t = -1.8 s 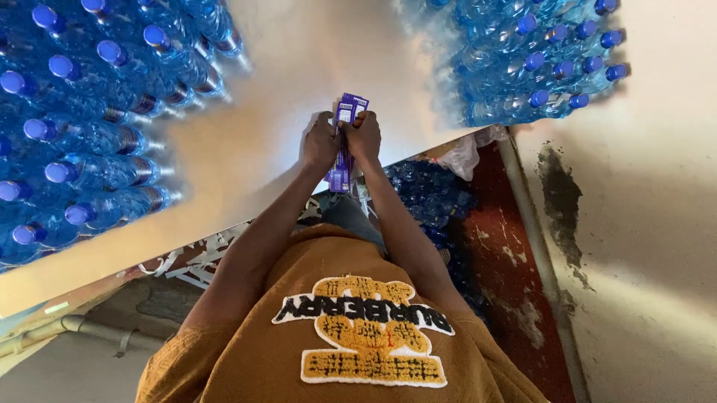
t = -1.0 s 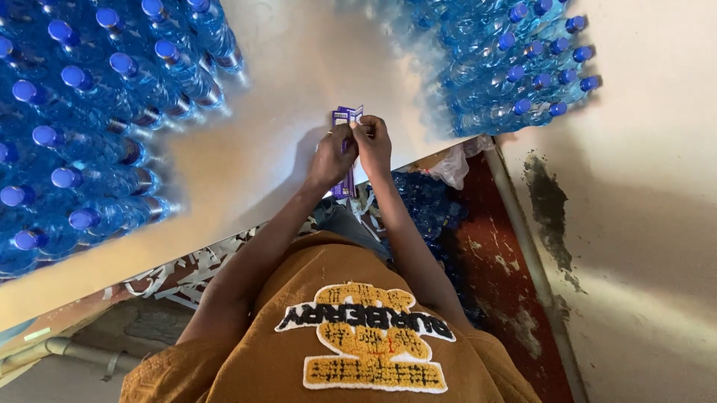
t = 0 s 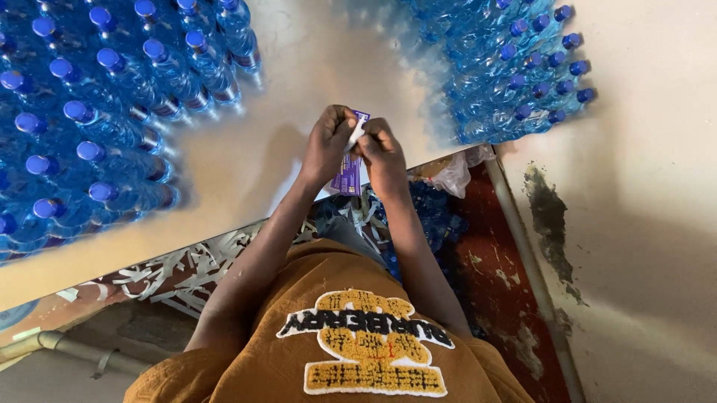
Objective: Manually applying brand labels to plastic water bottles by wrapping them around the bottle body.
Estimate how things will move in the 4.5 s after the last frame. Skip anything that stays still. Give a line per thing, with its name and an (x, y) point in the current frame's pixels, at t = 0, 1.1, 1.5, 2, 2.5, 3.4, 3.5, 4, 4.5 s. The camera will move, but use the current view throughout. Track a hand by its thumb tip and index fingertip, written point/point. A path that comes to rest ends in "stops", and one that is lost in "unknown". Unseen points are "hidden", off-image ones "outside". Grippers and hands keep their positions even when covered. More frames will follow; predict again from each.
purple brand label: (354, 137) (333, 142) (306, 169) (271, 157) (282, 102) (452, 161) (430, 146) (377, 96) (368, 91)
blue-capped plastic water bottle: hidden hidden hidden hidden hidden (480, 77) (430, 77) (385, 57) (385, 57)
left hand: (352, 121)/(356, 121) (270, 150)/(261, 155) (284, 194)/(270, 174) (240, 156)/(246, 155) (320, 158)/(313, 145) (479, 89)/(475, 59) (442, 77)/(430, 74) (377, 89)/(368, 71) (371, 79)/(361, 82)
right hand: (360, 134)/(359, 132) (350, 147)/(357, 152) (341, 161)/(338, 161) (327, 169)/(326, 168) (359, 187)/(336, 185) (470, 193)/(477, 194) (458, 166)/(454, 171) (413, 98)/(403, 105) (401, 98)/(396, 105)

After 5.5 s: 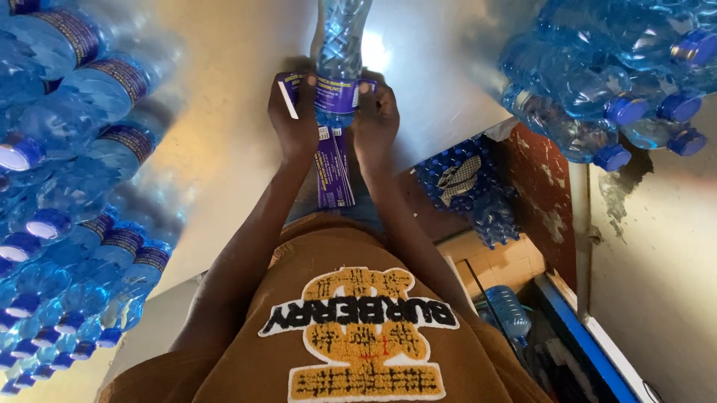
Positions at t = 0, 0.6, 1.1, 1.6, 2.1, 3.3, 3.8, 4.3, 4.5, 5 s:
purple brand label: (334, 95) (292, 77) (269, 109) (277, 229) (280, 286) hidden hidden hidden hidden hidden
purple brand label: hidden hidden hidden hidden hidden (292, 242) (318, 204) (306, 350) (312, 357) outside
blue-capped plastic water bottle: (339, 54) (301, 47) (313, 73) (345, 188) (327, 255) hidden hidden hidden hidden hidden
left hand: (311, 74)/(312, 72) (292, 67)/(298, 66) (273, 139)/(275, 92) (302, 252)/(260, 200) (277, 305)/(257, 242) (211, 227)/(216, 219) (250, 228)/(255, 220) (321, 223)/(330, 203) (308, 231)/(300, 220) (250, 307)/(247, 301)
right hand: (367, 85)/(359, 78) (315, 83)/(313, 57) (312, 71)/(284, 38) (436, 174)/(333, 152) (401, 259)/(294, 220) (258, 133)/(257, 100) (343, 120)/(337, 119) (359, 243)/(354, 221) (342, 236)/(337, 222) (301, 268)/(297, 265)

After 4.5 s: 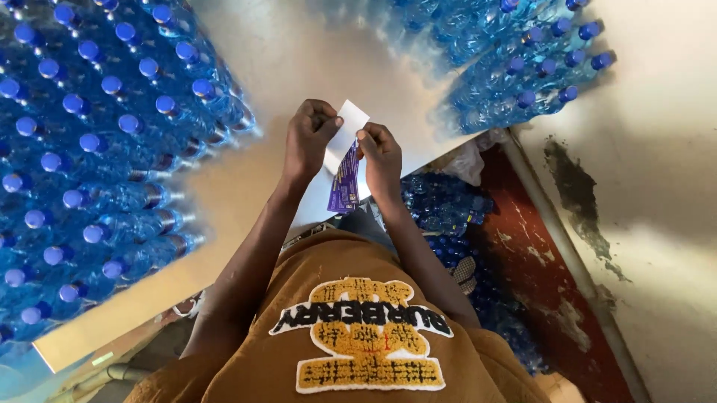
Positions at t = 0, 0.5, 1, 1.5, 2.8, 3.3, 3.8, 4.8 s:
purple brand label: (345, 134) (297, 192) (255, 224) (325, 188) (298, 161) (465, 190) (427, 119) (342, 87)
blue-capped plastic water bottle: hidden hidden hidden hidden hidden hidden (375, 78) (348, 82)
left hand: (339, 119)/(334, 111) (292, 151)/(290, 152) (299, 200)/(280, 197) (269, 241)/(263, 244) (320, 193)/(312, 180) (479, 116)/(477, 80) (395, 66)/(378, 65) (330, 87)/(326, 98)
right hand: (362, 132)/(357, 131) (330, 154)/(326, 156) (297, 197)/(300, 199) (355, 175)/(364, 176) (349, 199)/(340, 203) (484, 222)/(485, 218) (443, 126)/(440, 138) (374, 93)/(373, 105)

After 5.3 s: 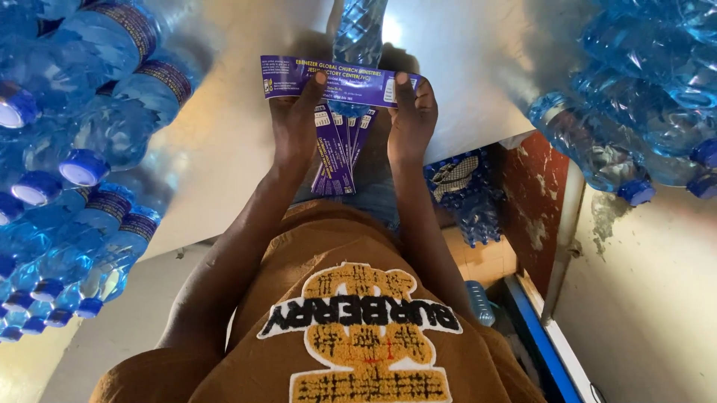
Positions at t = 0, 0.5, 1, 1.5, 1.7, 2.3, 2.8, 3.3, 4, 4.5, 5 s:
purple brand label: (342, 83) (336, 78) (307, 68) (255, 66) (242, 104) (306, 173) (262, 138) hidden hidden hidden hidden
purple brand label: hidden hidden hidden hidden hidden hidden hidden hidden (289, 202) (310, 215) (346, 247)
blue-capped plastic water bottle: (358, 43) (350, 46) (319, 36) (307, 18) (312, 46) (363, 112) (306, 62) hidden hidden hidden hidden
left hand: (320, 76)/(316, 67) (314, 67)/(319, 65) (297, 60)/(308, 65) (277, 72)/(258, 59) (291, 122)/(268, 83) (313, 187)/(294, 131) (209, 126)/(220, 107) (225, 162)/(206, 134) (236, 170)/(237, 156) (294, 158)/(299, 143) (346, 190)/(351, 183)
right hand: (401, 79)/(399, 80) (378, 71)/(374, 60) (349, 67)/(320, 29) outside (335, 42)/outside (406, 110)/(341, 73) (311, 72)/(286, 13) outside (303, 103)/(310, 70) (353, 130)/(335, 126) (375, 217)/(371, 205)

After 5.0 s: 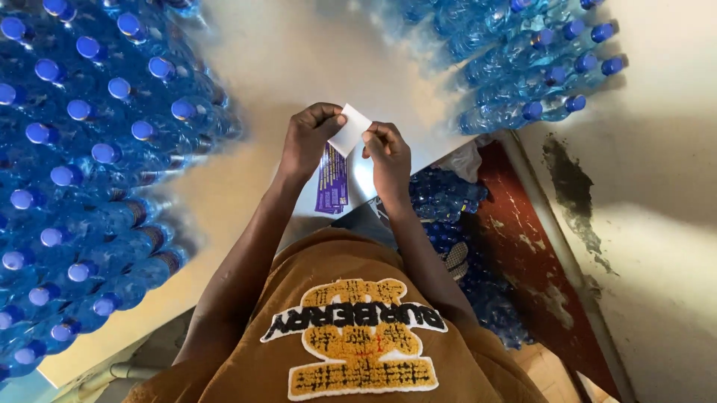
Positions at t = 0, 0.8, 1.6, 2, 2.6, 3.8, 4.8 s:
purple brand label: (350, 130) (253, 190) (264, 255) (272, 257) (467, 174) (469, 87) (375, 122)
left hand: (344, 119)/(348, 118) (224, 181)/(222, 184) (272, 233)/(259, 225) (290, 239)/(273, 225) (254, 238)/(252, 247) (400, 105)/(377, 97) (371, 116)/(357, 121)
right hand: (367, 134)/(363, 131) (308, 184)/(308, 179) (276, 230)/(279, 233) (284, 229)/(282, 229) (520, 168)/(510, 167) (471, 147)/(470, 147) (409, 129)/(404, 134)

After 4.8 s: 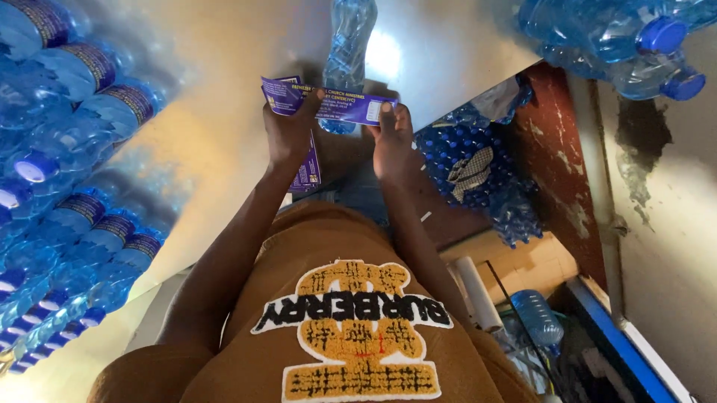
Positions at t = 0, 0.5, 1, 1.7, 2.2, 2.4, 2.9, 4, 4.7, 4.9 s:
purple brand label: (330, 104) (328, 104) (326, 106) (325, 106) (328, 102) (317, 100) (284, 94) (203, 147) hidden hidden
blue-capped plastic water bottle: (348, 54) (348, 54) (348, 54) (348, 54) (337, 66) (325, 61) (290, 55) (222, 76) outside outside
left hand: (327, 92)/(310, 94) (325, 91)/(305, 88) (325, 90)/(302, 84) (323, 90)/(297, 86) (302, 85)/(303, 86) (300, 90)/(295, 85) (262, 72)/(267, 78) (171, 129)/(178, 104) (194, 124)/(209, 115) (193, 135)/(212, 131)
right hand: (385, 106)/(381, 108) (388, 103)/(382, 105) (387, 110)/(384, 112) (383, 106)/(382, 108) (362, 98)/(355, 97) (350, 96)/(338, 92) (304, 93)/(294, 67) (251, 62)/(195, 51) outside outside

